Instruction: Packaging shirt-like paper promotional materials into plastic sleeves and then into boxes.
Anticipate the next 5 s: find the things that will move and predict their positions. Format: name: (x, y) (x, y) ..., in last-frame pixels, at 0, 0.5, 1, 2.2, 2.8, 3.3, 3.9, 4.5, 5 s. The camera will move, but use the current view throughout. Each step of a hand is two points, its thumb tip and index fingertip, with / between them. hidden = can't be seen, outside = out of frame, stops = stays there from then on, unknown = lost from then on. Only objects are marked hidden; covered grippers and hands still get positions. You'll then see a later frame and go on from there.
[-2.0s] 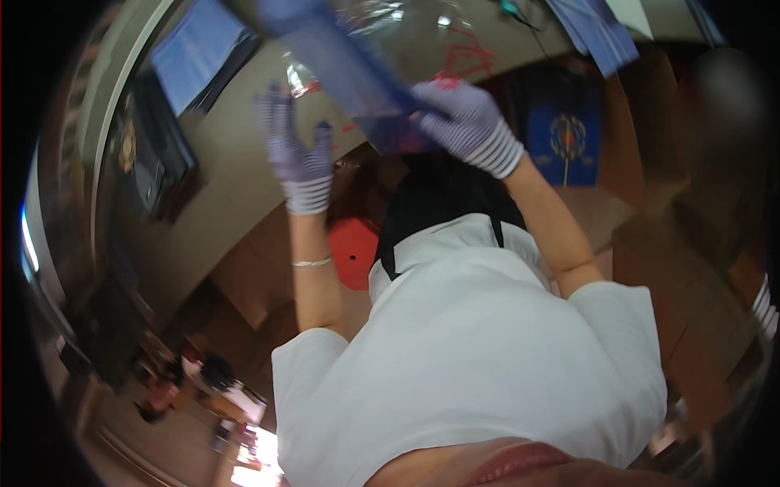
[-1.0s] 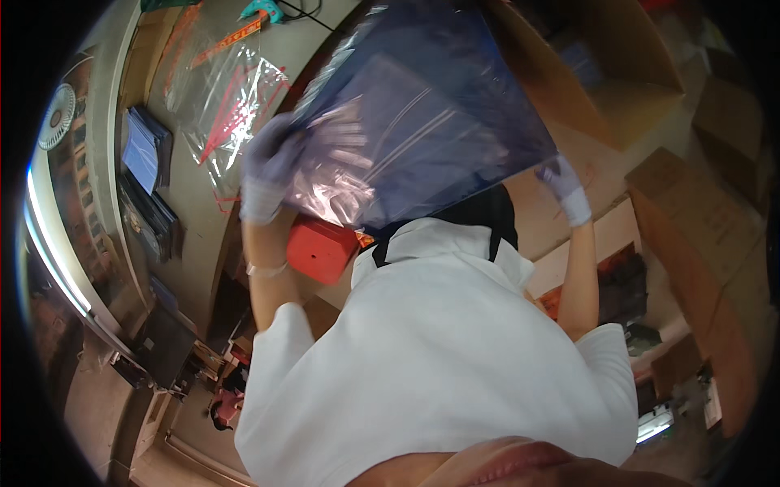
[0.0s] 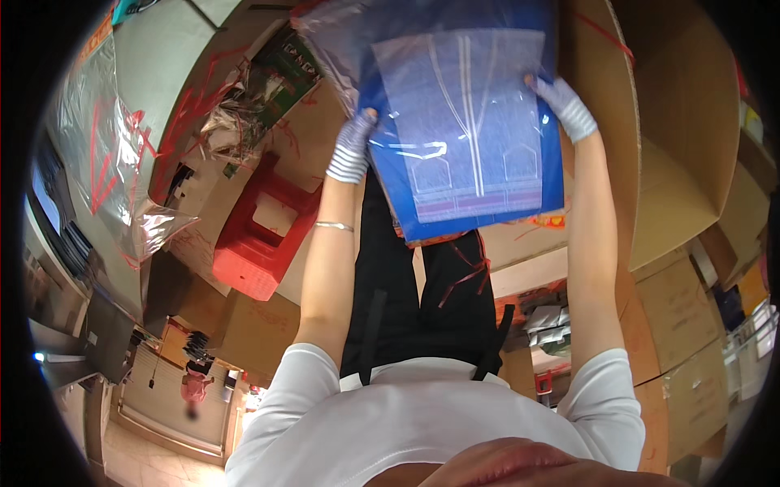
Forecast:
blue paper shirt in plastic sleeve: (463, 122) (471, 263) hidden hidden (658, 96) (570, 49) (582, 30) stops
stack of packaged paper shirts with orange headers: (461, 134) (494, 154) (493, 174) (611, 283) (671, 89) (569, 53) (582, 29) stops
large cardboard box: (658, 134) (658, 134) (658, 134) (658, 134) (658, 134) (658, 134) (658, 134) (660, 118) (660, 266)
left hand: (372, 113)/(378, 102) (414, 242)/(411, 209) (351, 105)/(354, 88) (698, 145)/(674, 74) (675, 35)/(648, 0) (582, 4)/outside unknown
right hand: (524, 83)/(521, 74) (547, 238)/(564, 222) unknown

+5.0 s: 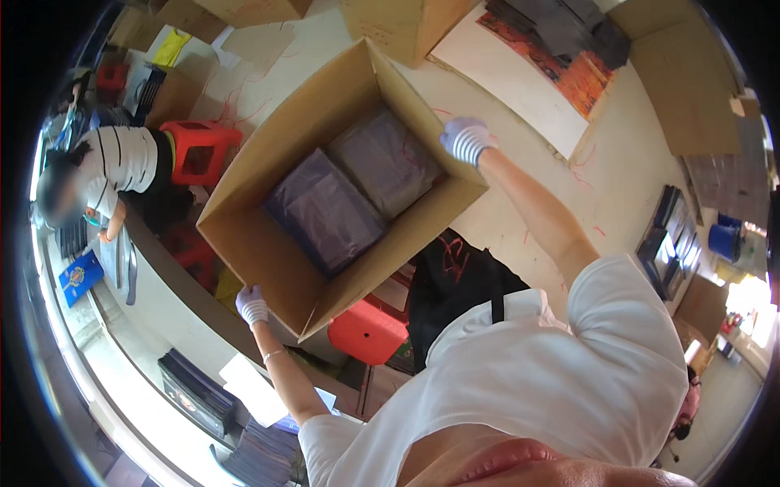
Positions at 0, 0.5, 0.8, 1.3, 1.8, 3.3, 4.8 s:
large cardboard box: (341, 192) (460, 88) (473, 54) (426, 54) (386, 38) (390, 26) (378, 70)
left hand: (256, 283)/(255, 285) (345, 169)/(338, 180) (375, 144)/(367, 154) (311, 152)/(305, 164) (279, 51)/(272, 58) (402, 120)/(375, 124) (435, 127)/(419, 119)
right hand: (444, 134)/(453, 134) (538, 48)/(542, 49) (536, 32)/(540, 35) (509, 61)/(518, 67) (481, 91)/(487, 101) (434, 77)/(418, 68) (456, 18)/(454, 15)

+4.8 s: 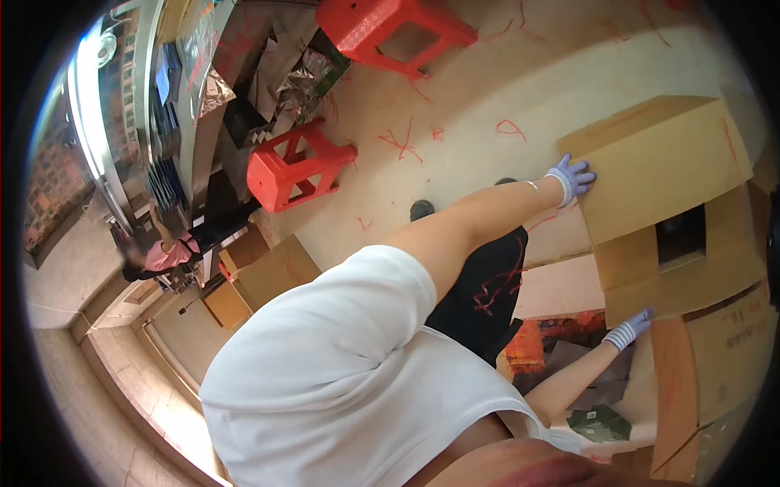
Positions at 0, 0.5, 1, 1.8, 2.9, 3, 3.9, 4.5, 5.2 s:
large cardboard box: (668, 207) (654, 182) (679, 157) stops
bunch of clear plastic sleeves: hidden hidden (83, 259) (102, 145) (112, 128) (113, 130) (118, 129) (103, 161) (102, 165)
left hand: (568, 199)/(587, 189) (542, 197)/(556, 172) (93, 264)/(74, 251) (108, 168)/(106, 169) (188, 118)/(199, 106) (194, 115)/(203, 107) (202, 119)/(202, 119) (200, 124)/(204, 119) (201, 127)/(204, 130)
right hand: (645, 310)/(648, 309) (604, 218)/(634, 232) (477, 161)/(490, 154) (193, 52)/(191, 46) (199, 112)/(202, 110) (197, 116)/(199, 113) (124, 44)/(125, 44) (201, 36)/(203, 37) (184, 75)/(177, 65)

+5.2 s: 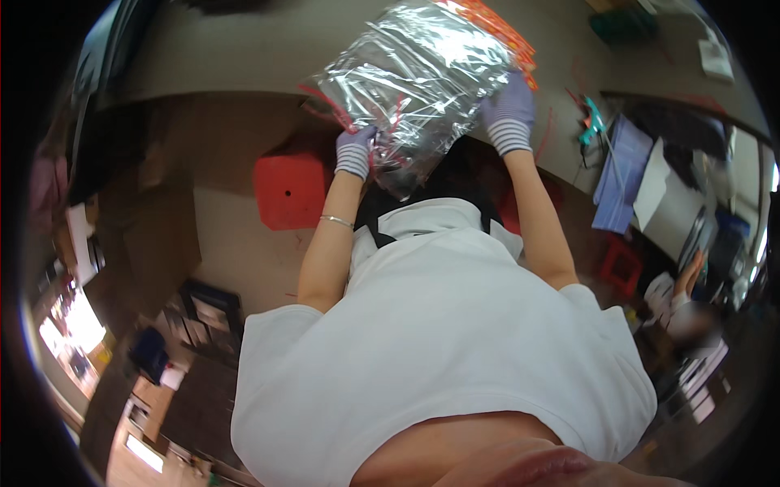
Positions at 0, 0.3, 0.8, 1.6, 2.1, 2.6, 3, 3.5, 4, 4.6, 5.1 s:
bunch of clear plastic sleeves: (420, 88) (418, 79) (419, 89) (703, 231) hidden hidden hidden hidden hidden hidden hidden
teal hot glue gun: (591, 123) (591, 123) (591, 123) (591, 123) (591, 123) (591, 123) (598, 128) (599, 131) (621, 134) (619, 113) (599, 131)
glue-stained white sheet: (658, 195) (658, 195) (658, 195) (658, 195) (658, 195) (658, 195) (658, 195) (658, 195) (658, 195) (660, 191) (618, 149)
left hand: (372, 125)/(371, 134) (363, 114)/(364, 116) (390, 107)/(393, 113) (686, 228)/(693, 214) unknown
right hand: (486, 96)/(506, 75) (410, 151)/(412, 123) (435, 133)/(434, 129) (707, 270)/(715, 250) unknown

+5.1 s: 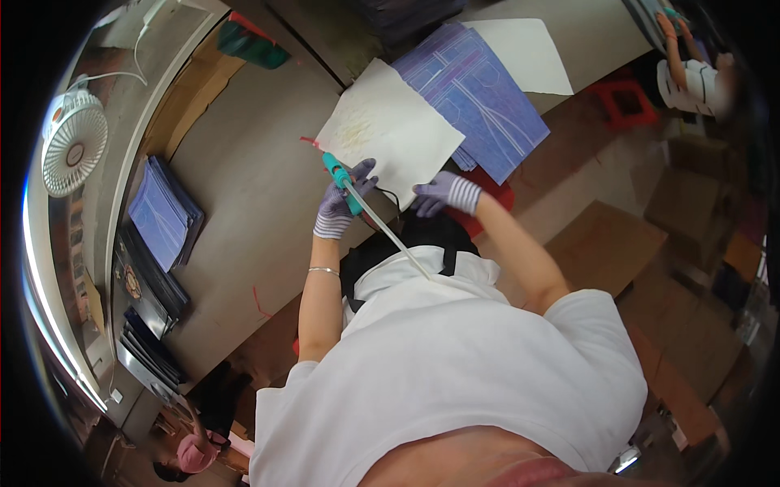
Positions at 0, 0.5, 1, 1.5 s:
small pile of unwrapped blue paper shirts: (478, 100) (475, 104) (534, 85) (523, 56)
right hand: (422, 182)/(420, 187) (495, 101)/(511, 87) (579, 87)/(575, 79) (539, 53)/(555, 35)

